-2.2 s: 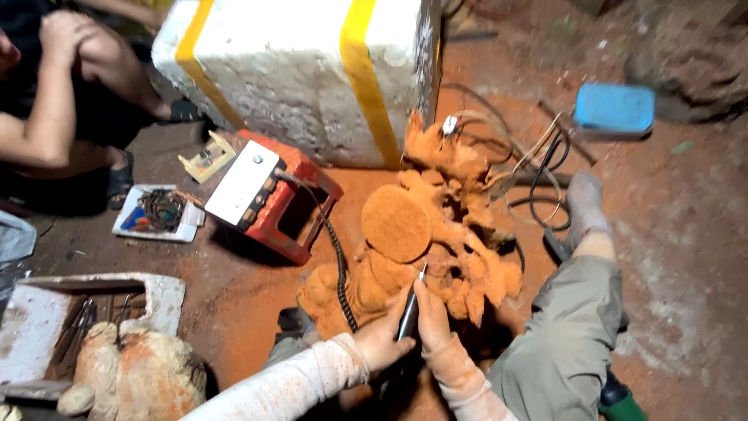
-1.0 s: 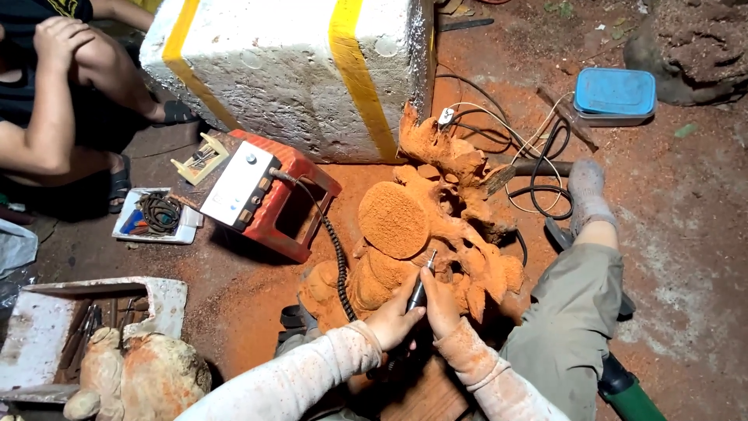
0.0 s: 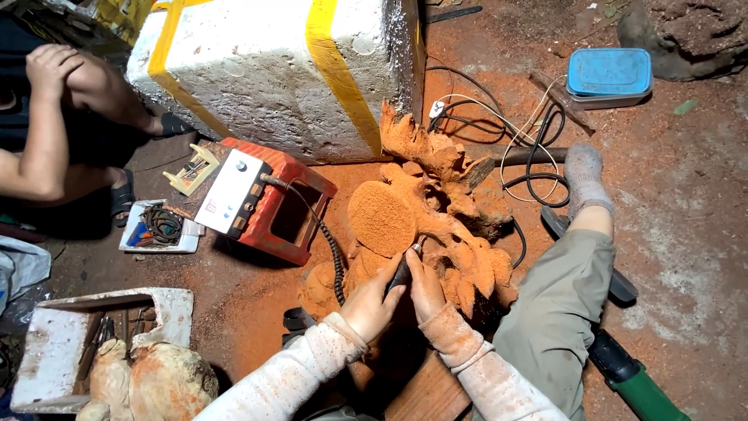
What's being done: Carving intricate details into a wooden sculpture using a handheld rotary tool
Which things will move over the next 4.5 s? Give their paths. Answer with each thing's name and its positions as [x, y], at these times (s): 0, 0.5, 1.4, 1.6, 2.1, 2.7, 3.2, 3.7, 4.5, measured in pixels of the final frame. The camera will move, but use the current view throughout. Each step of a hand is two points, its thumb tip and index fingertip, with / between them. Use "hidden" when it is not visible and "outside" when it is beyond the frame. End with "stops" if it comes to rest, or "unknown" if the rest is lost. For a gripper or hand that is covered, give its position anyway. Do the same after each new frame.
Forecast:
black handheld rotary carving tool: [402, 272] [400, 275] [421, 277] [421, 279] [416, 279] [413, 277] [413, 276] [411, 273] [411, 270]
left hand: [405, 289]/[404, 255] [403, 292]/[401, 258] [418, 294]/[424, 253] [419, 295]/[426, 257] [412, 296]/[419, 259] [409, 296]/[416, 259] [410, 293]/[417, 257] [407, 289]/[412, 260] [409, 288]/[414, 252]
right hand: [408, 247]/[395, 263] [408, 253]/[399, 273] [438, 260]/[419, 269] [435, 261]/[422, 262] [426, 262]/[415, 267] [426, 261]/[413, 267] [425, 257]/[413, 263] [424, 253]/[412, 264] [415, 246]/[408, 246]

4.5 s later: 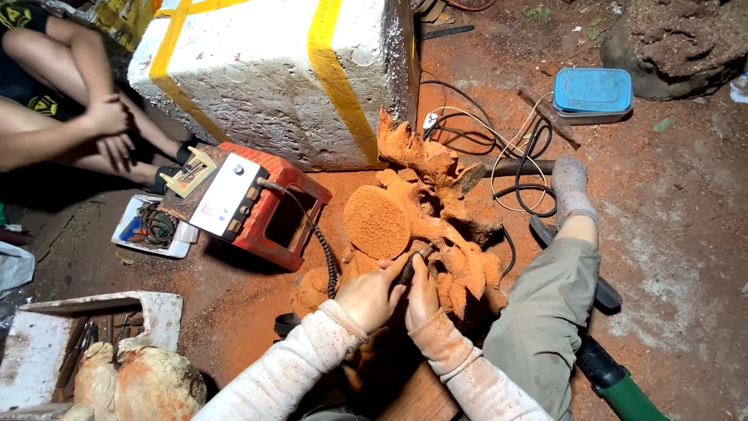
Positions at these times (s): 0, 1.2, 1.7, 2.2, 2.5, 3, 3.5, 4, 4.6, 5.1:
black handheld rotary carving tool: [406, 272] [409, 270] [413, 268] [413, 267] [413, 266] [413, 266] [408, 271] [408, 273] [416, 270] [422, 271]
right hand: [410, 249]/[402, 250] [422, 254]/[410, 255] [426, 254]/[412, 258] [426, 251]/[409, 261] [424, 244]/[401, 254] [419, 241]/[399, 257] [423, 253]/[394, 265] [424, 252]/[396, 264] [431, 256]/[403, 267] [434, 261]/[423, 257]

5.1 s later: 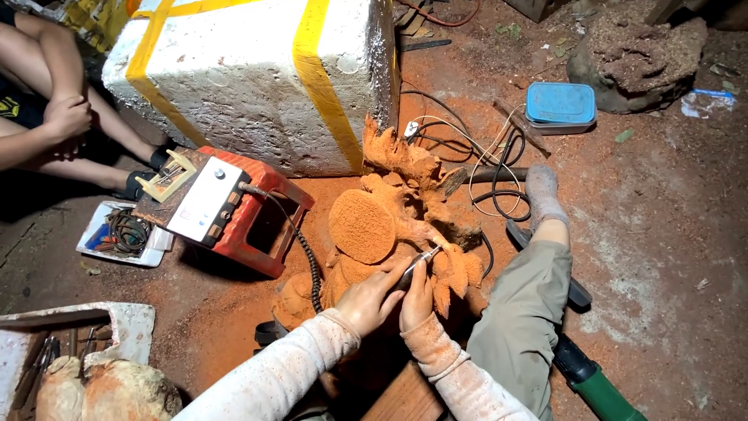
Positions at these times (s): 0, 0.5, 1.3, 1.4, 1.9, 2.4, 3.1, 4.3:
right hand: [420, 265]/[410, 262] [422, 263]/[405, 263] [421, 264]/[407, 264] [423, 264]/[408, 264] [427, 263]/[414, 259] [421, 266]/[408, 264] [424, 266]/[394, 267] [423, 270]/[391, 278]

